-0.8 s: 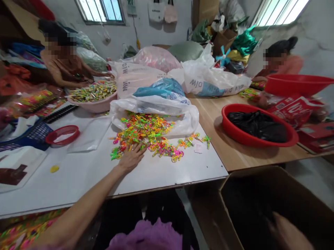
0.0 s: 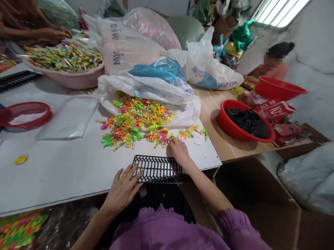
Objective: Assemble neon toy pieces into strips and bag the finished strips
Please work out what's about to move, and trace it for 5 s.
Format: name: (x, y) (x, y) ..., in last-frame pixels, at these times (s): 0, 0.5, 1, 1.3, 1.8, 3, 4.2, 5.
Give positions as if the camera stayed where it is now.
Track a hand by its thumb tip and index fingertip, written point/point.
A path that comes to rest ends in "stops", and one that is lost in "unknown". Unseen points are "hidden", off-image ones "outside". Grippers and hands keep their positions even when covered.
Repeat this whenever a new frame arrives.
black plastic slotted rack: (158, 169) (159, 167) (156, 169) (152, 171) (152, 171) (156, 162) (144, 161) (144, 165)
pink and yellow toy piece: hidden (143, 154) (141, 153) (134, 161) (147, 155) (131, 158) (118, 159) (116, 163)
green toy piece: hidden hidden hidden hidden hidden hidden (134, 159) (120, 184)
left hand: (139, 182)/(144, 172) (142, 183)/(144, 173) (138, 180)/(138, 172) (137, 163)/(136, 159) (128, 173)/(123, 161) (135, 180)/(136, 173) (123, 184)/(120, 171) (118, 187)/(118, 177)
right hand: (174, 146)/(171, 143) (151, 163)/(146, 161) (146, 157)/(148, 157) (137, 173)/(143, 171) (135, 169)/(141, 167) (132, 163)/(131, 161) (124, 171)/(129, 169) (126, 179)/(121, 178)

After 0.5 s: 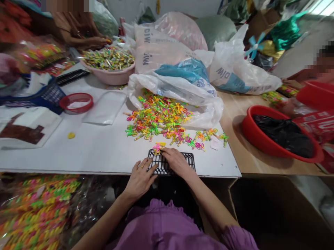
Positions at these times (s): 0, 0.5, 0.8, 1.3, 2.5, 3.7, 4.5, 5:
black plastic slotted rack: (172, 162) (169, 163) (166, 163) (166, 163) (170, 157) (159, 154) (158, 158) (154, 165)
pink and yellow toy piece: (159, 147) (157, 146) (151, 151) (164, 148) (148, 149) (137, 148) (135, 151) (130, 152)
green toy piece: hidden hidden hidden hidden hidden (151, 150) (136, 170) (127, 173)
left hand: (154, 174)/(157, 165) (152, 170)/(153, 163) (154, 153)/(153, 150) (145, 160)/(142, 149) (149, 170)/(150, 164) (139, 170)/(138, 158) (134, 173)/(135, 163) (132, 174)/(130, 166)
right hand: (166, 157)/(161, 154) (161, 150)/(163, 151) (153, 163)/(158, 162) (152, 158)/(156, 158) (148, 154)/(147, 152) (142, 159)/(145, 157) (141, 166)/(137, 165) (153, 144)/(149, 145)

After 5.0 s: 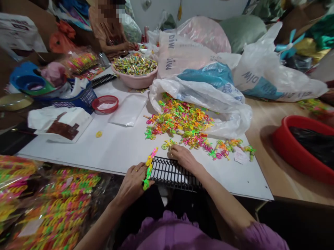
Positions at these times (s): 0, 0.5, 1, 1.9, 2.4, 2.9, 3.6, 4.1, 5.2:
black plastic slotted rack: (175, 174) (175, 170) (177, 172) (180, 170) (181, 171) (183, 169) (174, 166) (170, 167) (168, 162)
pink and yellow toy piece: (151, 157) (153, 154) (154, 156) (156, 156) (157, 156) (160, 155) (149, 152) hidden hidden
green toy piece: (148, 178) (150, 174) (151, 174) (154, 175) (154, 176) (158, 181) (147, 178) (141, 177) hidden
yellow and lime toy piece: (168, 144) (171, 146) (166, 155) (176, 151) (164, 155) (162, 159) (153, 154) (149, 152) hidden
left hand: (152, 180)/(151, 171) (150, 163)/(153, 156) (158, 158)/(158, 158) (154, 159)/(157, 154) (158, 158)/(159, 156) (163, 160)/(165, 161) (152, 159)/(155, 159) (151, 157)/(151, 159) (162, 161)/(159, 159)
right hand: (174, 151)/(169, 152) (176, 149)/(176, 146) (171, 161)/(170, 158) (175, 159)/(175, 156) (161, 160)/(162, 159) (163, 161)/(162, 160) (180, 136)/(177, 134) (171, 129)/(172, 127) (155, 172)/(158, 167)

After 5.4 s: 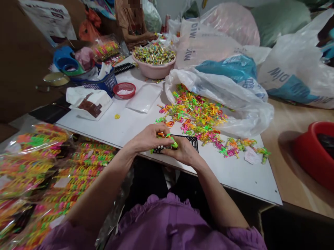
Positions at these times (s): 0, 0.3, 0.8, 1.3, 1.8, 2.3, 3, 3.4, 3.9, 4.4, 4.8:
green toy piece: hidden (152, 146) (154, 148) (154, 147) (155, 149) (156, 150) (158, 151) (155, 153) (149, 152) (151, 146) (152, 147)
orange and green toy piece: (168, 140) (166, 145) (164, 150) (161, 151) (159, 150) (160, 152) (160, 150) (158, 151) (154, 149) (155, 144) (156, 145)
orange and magenta toy piece: hidden hidden hidden hidden hidden hidden hidden hidden (169, 117) (173, 130) (164, 132)
left hand: (174, 141)/(169, 141) (159, 138)/(157, 132) (155, 151)/(157, 142) (152, 142)/(154, 136) (152, 139)/(152, 136) (157, 143)/(158, 136) (161, 139)/(164, 132) (160, 136)/(164, 137) (155, 135)/(159, 134) (159, 131)/(161, 130) (159, 129)/(162, 130)
right hand: (162, 151)/(165, 147) (160, 149)/(161, 149) (161, 153)/(159, 151) (164, 155)/(158, 150) (162, 154)/(159, 151) (163, 157)/(159, 153) (173, 131)/(169, 127) (164, 122)/(164, 120) (173, 122)/(173, 122) (166, 137)/(168, 138) (161, 135)/(162, 134)

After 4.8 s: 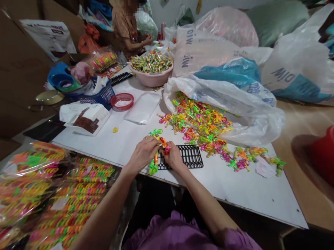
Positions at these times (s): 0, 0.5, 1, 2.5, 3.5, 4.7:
black plastic slotted rack: (178, 157) (178, 155) (175, 165) (170, 154) (173, 157) (173, 157)
green toy piece: (151, 167) (151, 168) (147, 179) (151, 169) hidden (150, 167)
orange and green toy piece: (156, 164) (155, 164) (152, 175) (155, 165) hidden (154, 165)
orange and magenta toy piece: (164, 145) (160, 142) (158, 149) (156, 142) (155, 147) (156, 145)
left hand: (158, 145)/(161, 145) (162, 149)/(163, 145) (160, 153)/(160, 154) (157, 148)/(158, 141) (153, 170)/(155, 169) (149, 175)/(151, 173)
right hand: (161, 149)/(162, 148) (161, 151)/(160, 149) (162, 135)/(164, 136) (176, 129)/(176, 125) (159, 168)/(159, 168) (159, 172)/(160, 171)

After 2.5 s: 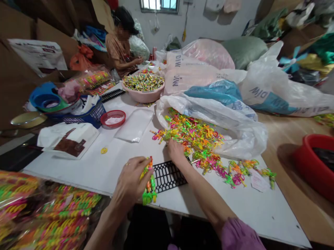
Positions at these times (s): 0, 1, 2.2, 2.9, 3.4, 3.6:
black plastic slotted rack: (166, 176) (169, 178) (168, 177) (170, 173) (168, 183) (167, 179)
orange and magenta toy piece: (151, 163) (149, 169) (150, 166) (151, 166) (149, 170) (149, 167)
green and yellow toy piece: (153, 187) (151, 189) (154, 187) (155, 186) (148, 195) (149, 190)
left hand: (152, 170)/(153, 162) (148, 197)/(149, 195) (143, 202)/(145, 200) (148, 201)/(152, 190) (145, 205)/(149, 198) (148, 199)/(150, 193)
right hand: (170, 145)/(171, 140) (154, 191)/(154, 192) (154, 197)/(155, 195) (161, 197)/(157, 191) (190, 150)/(185, 149) (191, 143)/(189, 144)

